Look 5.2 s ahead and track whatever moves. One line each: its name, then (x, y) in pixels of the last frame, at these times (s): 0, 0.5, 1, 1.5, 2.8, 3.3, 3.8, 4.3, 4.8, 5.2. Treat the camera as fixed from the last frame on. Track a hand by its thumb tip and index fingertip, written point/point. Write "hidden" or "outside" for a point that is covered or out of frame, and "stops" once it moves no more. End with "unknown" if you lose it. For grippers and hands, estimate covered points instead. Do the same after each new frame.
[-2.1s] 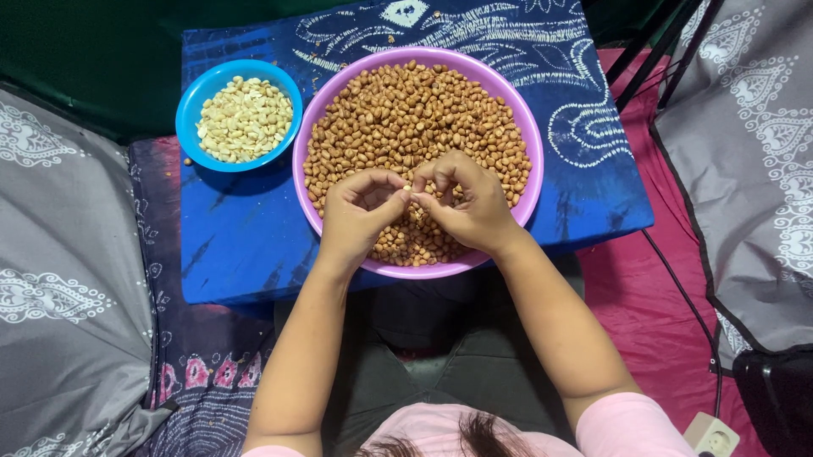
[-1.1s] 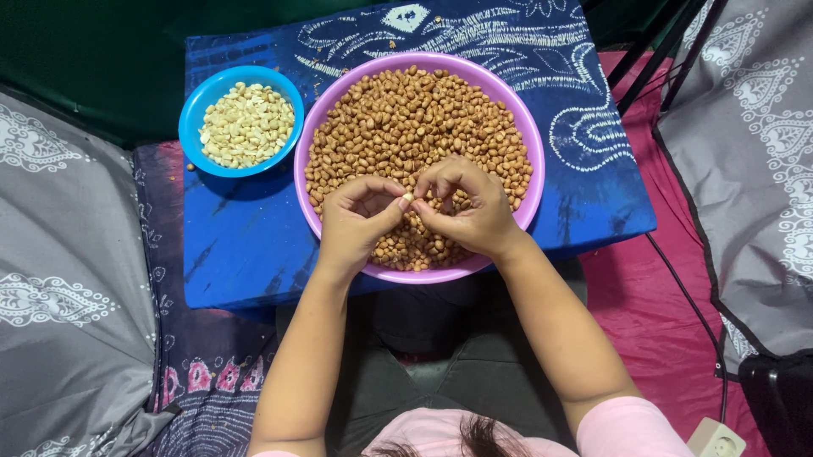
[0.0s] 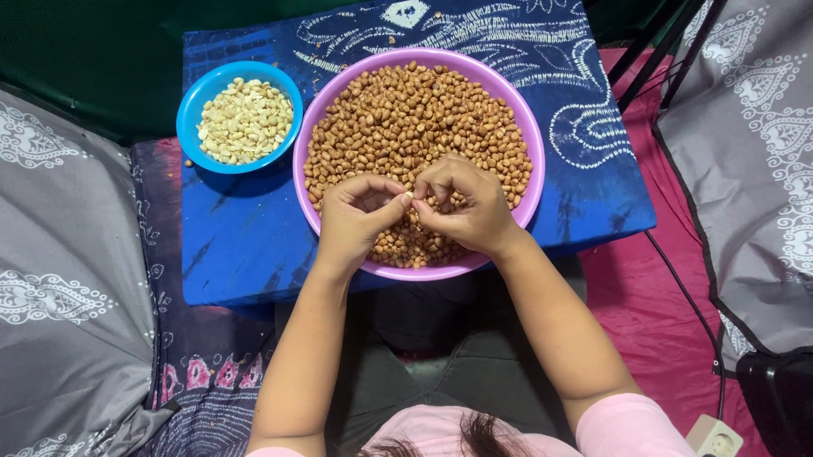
left hand: (411, 198)/(403, 187) (410, 198)/(403, 188) (410, 196)/(402, 187) (409, 195)/(408, 183) (399, 186)/(401, 175) (403, 190)/(403, 179) (406, 198)/(405, 185) (401, 185)/(401, 174) stops
right hand: (408, 197)/(441, 209) (407, 196)/(439, 208) (407, 198)/(438, 212) (405, 195)/(437, 206) (418, 194)/(451, 207) (409, 189)/(422, 197) (409, 193)/(431, 209) (414, 193)/(438, 206) (412, 188)/(430, 199) (411, 190)/(432, 206)

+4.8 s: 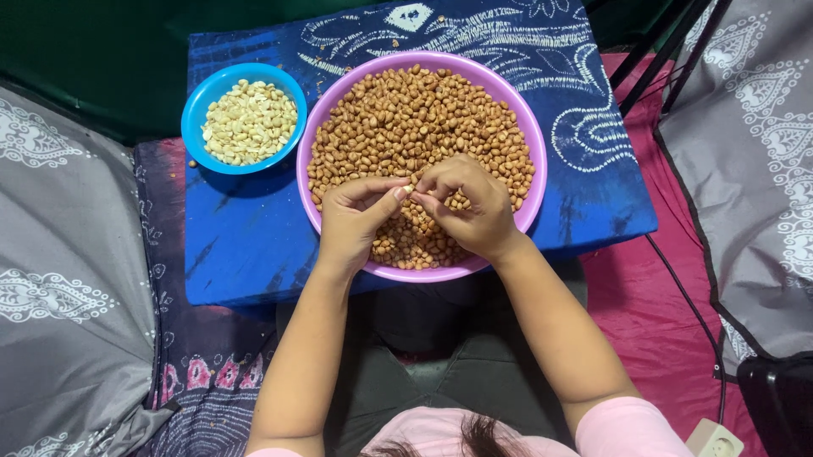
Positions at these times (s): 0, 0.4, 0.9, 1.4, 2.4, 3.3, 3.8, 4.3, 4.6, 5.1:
peanut: (408, 189) (410, 192) (406, 188) (406, 187) (243, 136) hidden hidden hidden hidden hidden
left hand: (404, 188)/(403, 178) (409, 190)/(410, 182) (402, 185)/(404, 179) (404, 190)/(399, 177) (246, 140)/(244, 129) (391, 199)/(391, 194) (417, 244)/(419, 199) (421, 211)/(432, 203) (440, 240)/(446, 224) (470, 248)/(471, 233)
right hand: (415, 191)/(433, 201) (415, 193)/(435, 209) (432, 189)/(440, 205) (424, 188)/(423, 183) (248, 132)/(256, 132) (425, 150)/(427, 146) (456, 246)/(440, 188) (482, 182)/(477, 179) (511, 214)/(503, 209) (487, 233)/(485, 231)

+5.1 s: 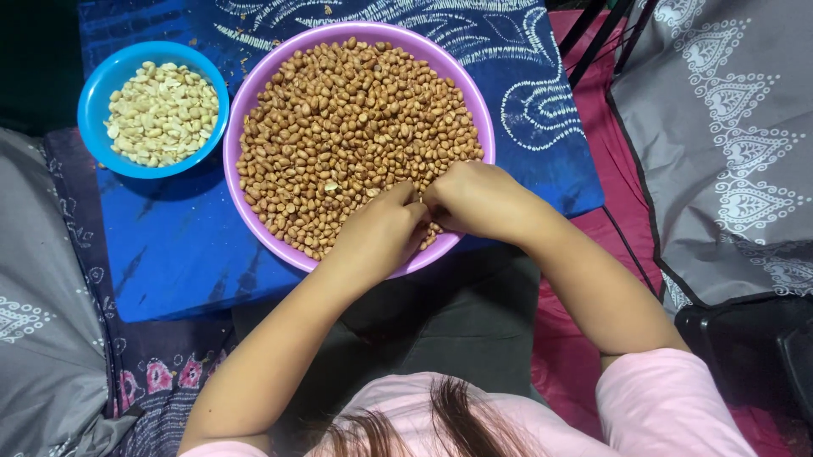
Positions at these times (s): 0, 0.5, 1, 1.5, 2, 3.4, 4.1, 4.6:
peanut: hidden (381, 180) (363, 182) (366, 187) (365, 186) (366, 186) (366, 185) (360, 186)
left hand: (421, 239)/(421, 223) (384, 189)/(377, 178) (363, 189)/(356, 181) (362, 189)/(362, 188) (362, 190)/(362, 176) (364, 193)/(361, 190) (361, 188)/(364, 188) (360, 189)/(355, 179)
right hand: (439, 220)/(437, 217) (387, 179)/(383, 167) (369, 188)/(366, 174) (370, 191)/(368, 180) (368, 188)/(366, 176) (371, 181)/(371, 184) (370, 187)/(368, 185) (361, 183)/(361, 178)

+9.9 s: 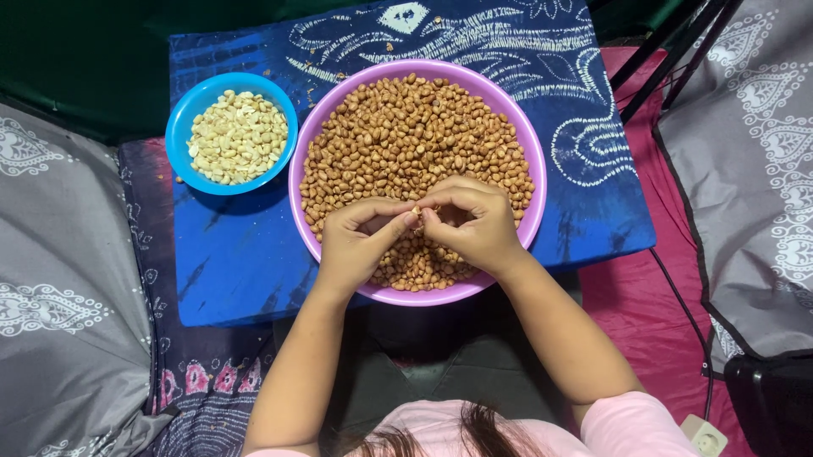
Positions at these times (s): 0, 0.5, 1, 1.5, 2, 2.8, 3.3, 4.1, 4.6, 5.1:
left hand: (414, 217)/(415, 204) (412, 215)/(410, 186) (418, 217)/(415, 200) (421, 220)/(421, 202) (412, 217)/(412, 202) stops
right hand: (420, 208)/(417, 208) (422, 207)/(416, 193) (420, 210)/(419, 211) (424, 208)/(425, 210) (419, 211)/(416, 209) (437, 202)/(427, 208) (419, 212)/(421, 211) (422, 207)/(424, 210) (431, 203)/(422, 209) (412, 212)/(442, 222)

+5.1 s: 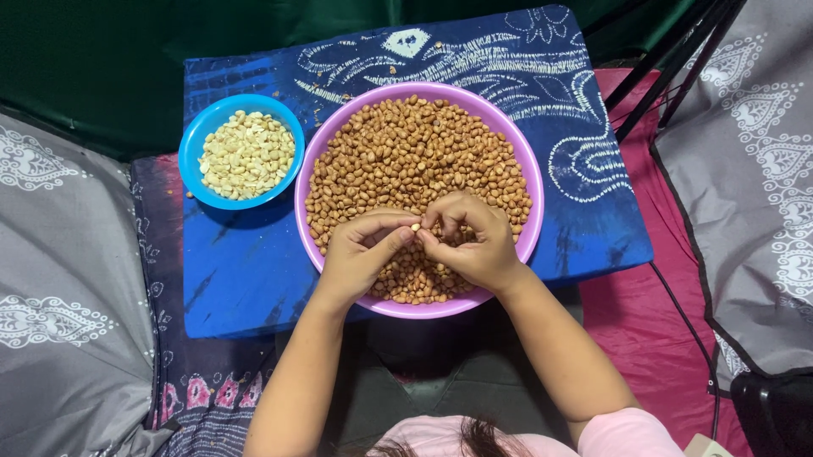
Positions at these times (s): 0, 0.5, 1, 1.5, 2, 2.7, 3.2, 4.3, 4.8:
peanut: (415, 227) (416, 227) (416, 229) (413, 221) (413, 225) hidden hidden (257, 178) hidden
left hand: (410, 228)/(416, 219) (412, 231)/(417, 222) (416, 235)/(413, 224) (407, 221)/(409, 206) (410, 229)/(412, 209) (397, 250)/(397, 244) (405, 237)/(407, 220) (253, 185)/(252, 180) (260, 200)/(259, 196)
right hand: (414, 228)/(442, 237) (419, 228)/(454, 251) (420, 226)/(434, 228) (420, 224)/(416, 221) (418, 220)/(413, 217) (450, 251)/(442, 246) (418, 232)/(414, 215) (265, 179)/(270, 175) (301, 176)/(301, 171)

